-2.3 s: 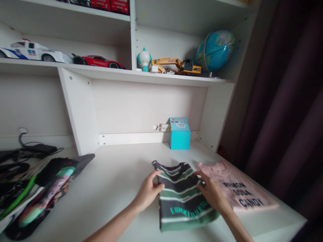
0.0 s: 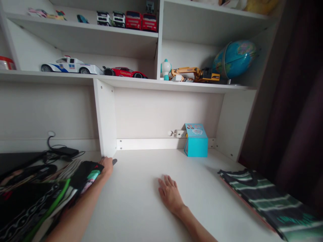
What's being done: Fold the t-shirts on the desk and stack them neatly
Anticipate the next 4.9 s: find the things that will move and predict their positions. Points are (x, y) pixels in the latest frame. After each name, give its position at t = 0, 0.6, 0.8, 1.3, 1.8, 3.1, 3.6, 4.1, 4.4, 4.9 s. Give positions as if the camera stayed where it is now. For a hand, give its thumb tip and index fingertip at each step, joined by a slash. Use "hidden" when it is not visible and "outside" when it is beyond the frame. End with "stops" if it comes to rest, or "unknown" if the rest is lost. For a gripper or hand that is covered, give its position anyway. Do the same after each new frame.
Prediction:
dark gray t-shirt with tan print: (113, 162) (135, 191) (137, 192) (166, 209) (199, 207) (170, 199) (168, 203) (169, 214) (170, 213) (168, 209)
left hand: (111, 161)/(113, 164) (177, 198)/(187, 182) (182, 199)/(190, 186) (183, 181)/(186, 177) (156, 181)/(152, 175) (158, 175)/(150, 167) (138, 169)/(133, 168) (145, 172)/(142, 167) (154, 178)/(150, 169) (154, 178)/(150, 169)
right hand: (162, 189)/(159, 180) (183, 193)/(180, 190) (187, 189)/(187, 188) (211, 212)/(211, 211) (225, 176)/(224, 175) (183, 204)/(182, 188) unknown

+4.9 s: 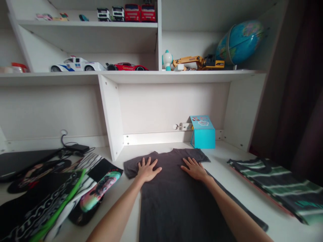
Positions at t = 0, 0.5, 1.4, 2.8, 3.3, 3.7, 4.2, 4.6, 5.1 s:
dark gray t-shirt with tan print: (177, 196) (176, 197) (180, 191) (188, 188) (188, 188) (185, 191) (186, 191) (184, 192) (180, 196)
left hand: (161, 167)/(156, 159) (159, 165)/(155, 158) (137, 159)/(134, 156) (154, 139)/(152, 138) (164, 147)/(163, 145) (169, 164)/(169, 159) (169, 165)/(170, 160) (153, 152)/(154, 150) (158, 156)/(157, 151)
right hand: (181, 166)/(184, 159) (182, 165)/(185, 158) (159, 190)/(159, 172) unknown

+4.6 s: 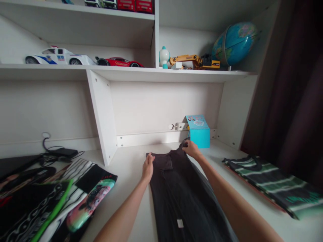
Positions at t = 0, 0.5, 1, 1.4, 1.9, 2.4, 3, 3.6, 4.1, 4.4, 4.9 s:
dark gray t-shirt with tan print: (183, 196) (180, 201) (181, 204) (176, 201) (170, 191) (170, 191) (176, 204) (177, 211) (184, 225) (169, 186) (169, 182)
left hand: (150, 155)/(151, 153) (155, 159)/(154, 154) (158, 163)/(158, 157) (159, 163)/(158, 159) (159, 166)/(157, 159) (160, 166)/(153, 160) (168, 174)/(166, 166) outside outside (156, 164)/(153, 165) (155, 159)/(153, 161)
right hand: (181, 147)/(183, 146) (184, 183)/(182, 173) (222, 214)/(214, 206) outside/(198, 239) (162, 159)/(166, 152) (161, 167)/(163, 160) outside/(190, 212) outside/(194, 224) (229, 236)/(214, 230) (176, 161)/(177, 163) (178, 159)/(180, 159)

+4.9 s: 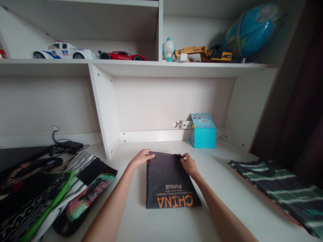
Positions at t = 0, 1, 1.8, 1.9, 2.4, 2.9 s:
dark gray t-shirt with tan print: (170, 180) (168, 179) (182, 193) (183, 199) (203, 213) outside
left hand: (156, 157)/(154, 158) (147, 159)/(151, 156) (160, 166)/(159, 159) (159, 165)/(156, 160) (167, 184)/(168, 177) (189, 201)/(180, 184)
right hand: (180, 157)/(182, 158) (177, 174)/(170, 170) (180, 193)/(184, 180) (186, 196)/(189, 186) (207, 191)/(207, 188) (231, 199)/(225, 186)

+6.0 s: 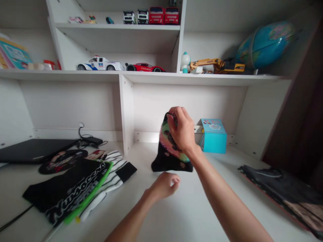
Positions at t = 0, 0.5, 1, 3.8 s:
black t-shirt with colorful print: (172, 149) (223, 208) (229, 209) (243, 219)
left hand: (176, 187)/(182, 187) (186, 181)/(188, 184) (203, 178)/(202, 182) (162, 195)/(160, 193)
right hand: (169, 120)/(166, 119) (243, 194)/(233, 188) (256, 204)/(250, 202) unknown

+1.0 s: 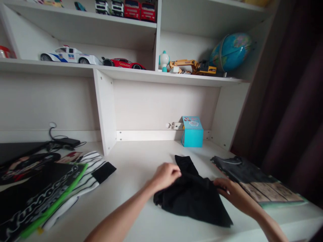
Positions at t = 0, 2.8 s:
black t-shirt with colorful print: (194, 196) (199, 203)
left hand: (176, 172)/(176, 176) (134, 193)/(134, 191)

